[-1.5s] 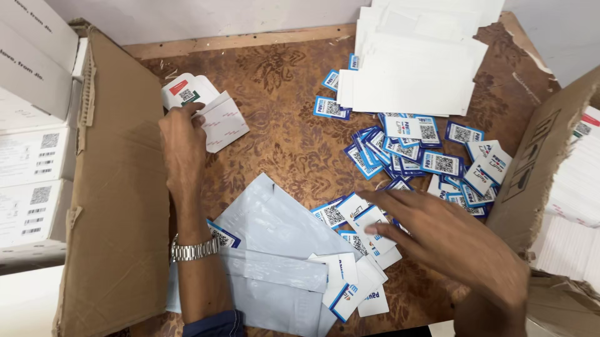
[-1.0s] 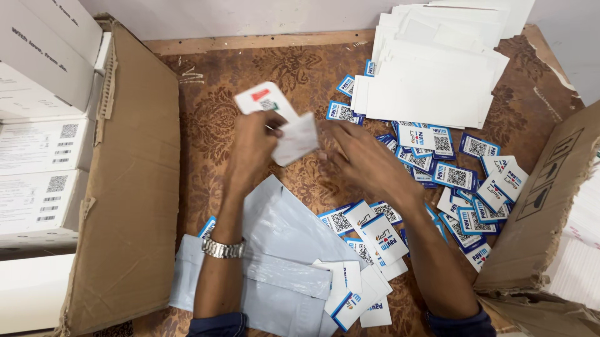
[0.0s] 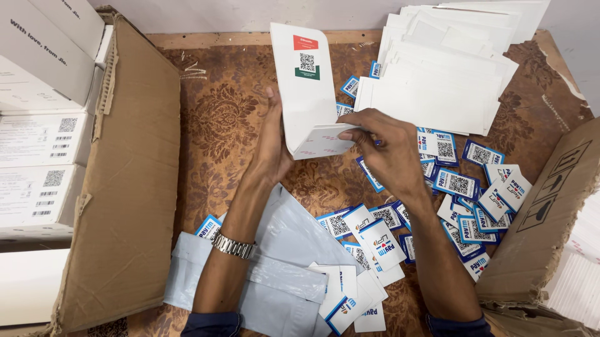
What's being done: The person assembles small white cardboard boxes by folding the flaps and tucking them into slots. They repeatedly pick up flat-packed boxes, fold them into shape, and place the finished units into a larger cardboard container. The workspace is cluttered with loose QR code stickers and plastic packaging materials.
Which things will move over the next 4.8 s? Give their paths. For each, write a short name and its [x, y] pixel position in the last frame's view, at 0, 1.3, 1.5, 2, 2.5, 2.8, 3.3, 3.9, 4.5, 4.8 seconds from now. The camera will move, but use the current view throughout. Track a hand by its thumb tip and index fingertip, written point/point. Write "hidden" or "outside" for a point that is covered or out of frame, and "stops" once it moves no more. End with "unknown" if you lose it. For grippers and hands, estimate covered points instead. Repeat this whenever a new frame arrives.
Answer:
stack of folded white QR code cards: [309, 98] [318, 98] [334, 108] [340, 101] [323, 105] [301, 107] [308, 148] [330, 97] [524, 166] outside
left hand: [270, 91]/[302, 90] [287, 96]/[306, 96] [306, 102]/[326, 107] [299, 100]/[318, 99] [315, 108]/[323, 110] [293, 109]/[300, 104] [271, 108]/[247, 87] [290, 88]/[341, 92] [460, 154]/[503, 155] outside
right hand: [347, 135]/[339, 124] [363, 110]/[358, 105] [346, 125]/[350, 120] [365, 113]/[367, 103] [351, 115]/[347, 102] [334, 166]/[321, 144] [341, 175]/[318, 159] [352, 184]/[346, 162] [470, 271]/[469, 241] outside

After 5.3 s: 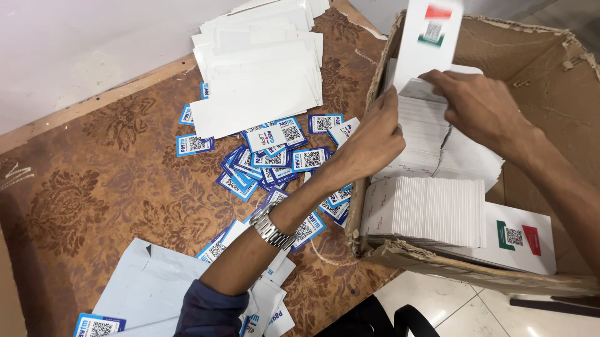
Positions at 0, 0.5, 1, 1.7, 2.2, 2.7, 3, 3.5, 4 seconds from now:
stack of folded white QR code cards: [424, 56] [409, 79] [409, 82] [367, 117] hidden hidden hidden hidden hidden
grey plastic mailer bags: [145, 300] [145, 300] [145, 300] [145, 300] outside [169, 328] [195, 242] [180, 261] [150, 284]
left hand: [397, 128]/[388, 87] [392, 128]/[385, 92] [386, 136]/[381, 91] [224, 164]/[240, 152] [92, 292]/[96, 265] [94, 302]/[92, 279] [92, 306]/[89, 283] [126, 289]/[100, 267] [152, 251]/[140, 224]
right hand: [452, 104]/[425, 79] [431, 100]/[417, 94] [425, 100]/[412, 98] [378, 294]/[347, 242] outside outside/[194, 309] [222, 282]/[225, 234] [202, 281]/[195, 262] [179, 293]/[170, 259]

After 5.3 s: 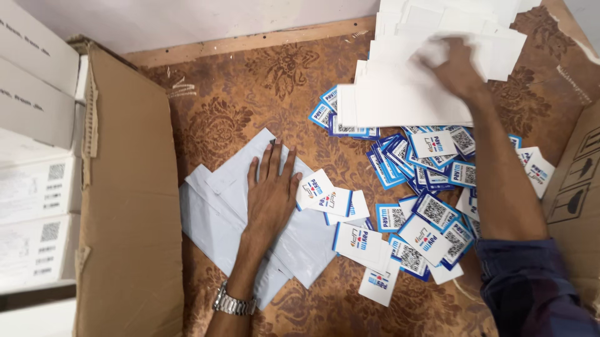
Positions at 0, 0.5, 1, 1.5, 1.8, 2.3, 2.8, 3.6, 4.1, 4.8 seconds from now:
loose pile of white sheets: [422, 70] [423, 71] [392, 79] [394, 81] [384, 75] [327, 116] [315, 156] [316, 150] [304, 124] [249, 90]
left hand: [298, 175]/[290, 149] [299, 173]/[291, 146] [299, 168]/[283, 141] [297, 169]/[282, 140] [293, 164]/[270, 136] [267, 159]/[232, 141] [275, 183]/[260, 158] [255, 193]/[247, 176] [279, 151]/[256, 130] [298, 119]/[300, 111]
right hand: [417, 67]/[436, 44] [481, 20]/[493, 25] outside outside [462, 8]/[461, 13] [394, 63]/[384, 91] [348, 197]/[358, 165] [329, 215]/[356, 158] [334, 184]/[352, 132] [319, 130]/[358, 85]

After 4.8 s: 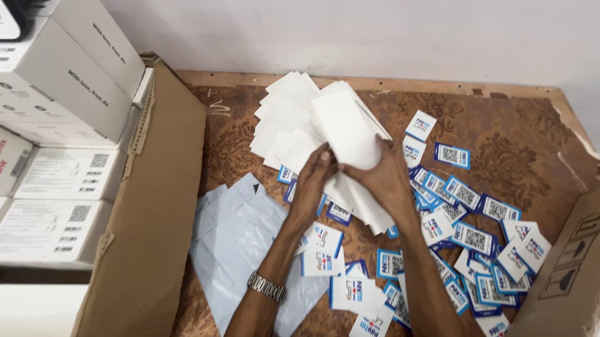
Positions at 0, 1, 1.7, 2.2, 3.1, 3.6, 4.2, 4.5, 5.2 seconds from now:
stack of long white sheets: [352, 140] [343, 148] [375, 139] [360, 130] [314, 152] [349, 135] [352, 155] [348, 155] [109, 233]
left hand: [324, 155]/[325, 148] [327, 156]/[326, 149] [305, 148]/[282, 124] [334, 157]/[328, 154] [304, 153]/[295, 136] [297, 146]/[279, 130] [292, 164]/[294, 139] [284, 166]/[300, 142] outside
right hand: [340, 169]/[381, 137] [361, 150]/[364, 142] [389, 141]/[389, 135] [374, 145]/[375, 134] [323, 184]/[335, 153] [392, 135]/[414, 123] [400, 160]/[410, 121] [397, 156]/[386, 130] [207, 215]/[188, 183]

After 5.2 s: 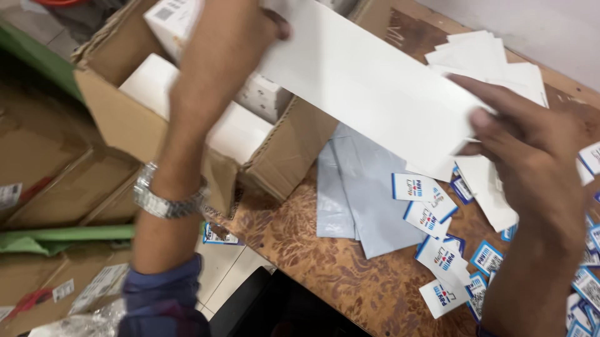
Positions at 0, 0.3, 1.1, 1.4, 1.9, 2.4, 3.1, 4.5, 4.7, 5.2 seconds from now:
stack of long white sheets: [370, 84] [222, 72] [193, 117] [196, 122] [206, 118] stops
stack of long white sheets: hidden hidden hidden hidden hidden [495, 144] [490, 147] [473, 141] [453, 145] [466, 144]
left hand: [288, 25]/[283, 18] [142, 16]/[145, 27] [142, 71]/[165, 58] [145, 75]/[166, 64] [124, 57]/[149, 31] [443, 163]/[459, 137] [460, 152]/[430, 103] [442, 146]/[443, 130] [445, 151]/[448, 139] [444, 156]/[447, 145]
right hand: [469, 114]/[462, 78] [294, 84]/[278, 46] [245, 124]/[257, 128] [248, 129]/[265, 138] [403, 135]/[418, 109] [494, 182]/[537, 174] [492, 184]/[535, 170] [466, 197]/[527, 186] [442, 181]/[489, 173] [474, 190]/[477, 185]

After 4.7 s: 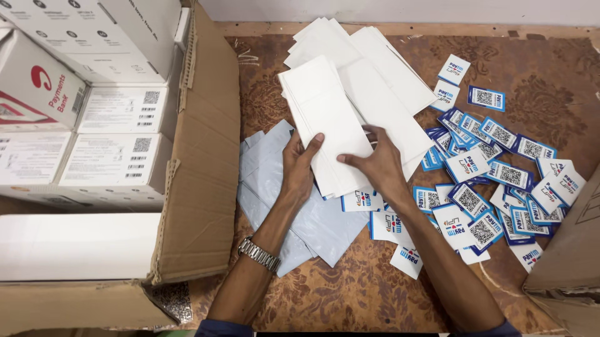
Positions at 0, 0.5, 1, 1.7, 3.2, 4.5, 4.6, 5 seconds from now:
stack of long white sheets: [328, 126] [337, 120] [329, 124] [349, 132] [351, 160] [375, 165] [370, 171] [276, 194]
left hand: [323, 137]/[322, 124] [325, 140]/[324, 129] [324, 140]/[323, 128] [338, 146]/[337, 131] [309, 152]/[309, 139] [310, 147]/[321, 125] [300, 157]/[312, 129] [158, 203]/[168, 167]
right hand: [338, 160]/[369, 131] [366, 152]/[368, 145] [427, 119]/[456, 95] [369, 149]/[372, 141] [399, 176]/[389, 155] [418, 182]/[422, 152] [420, 184]/[424, 151] [363, 173]/[348, 146]

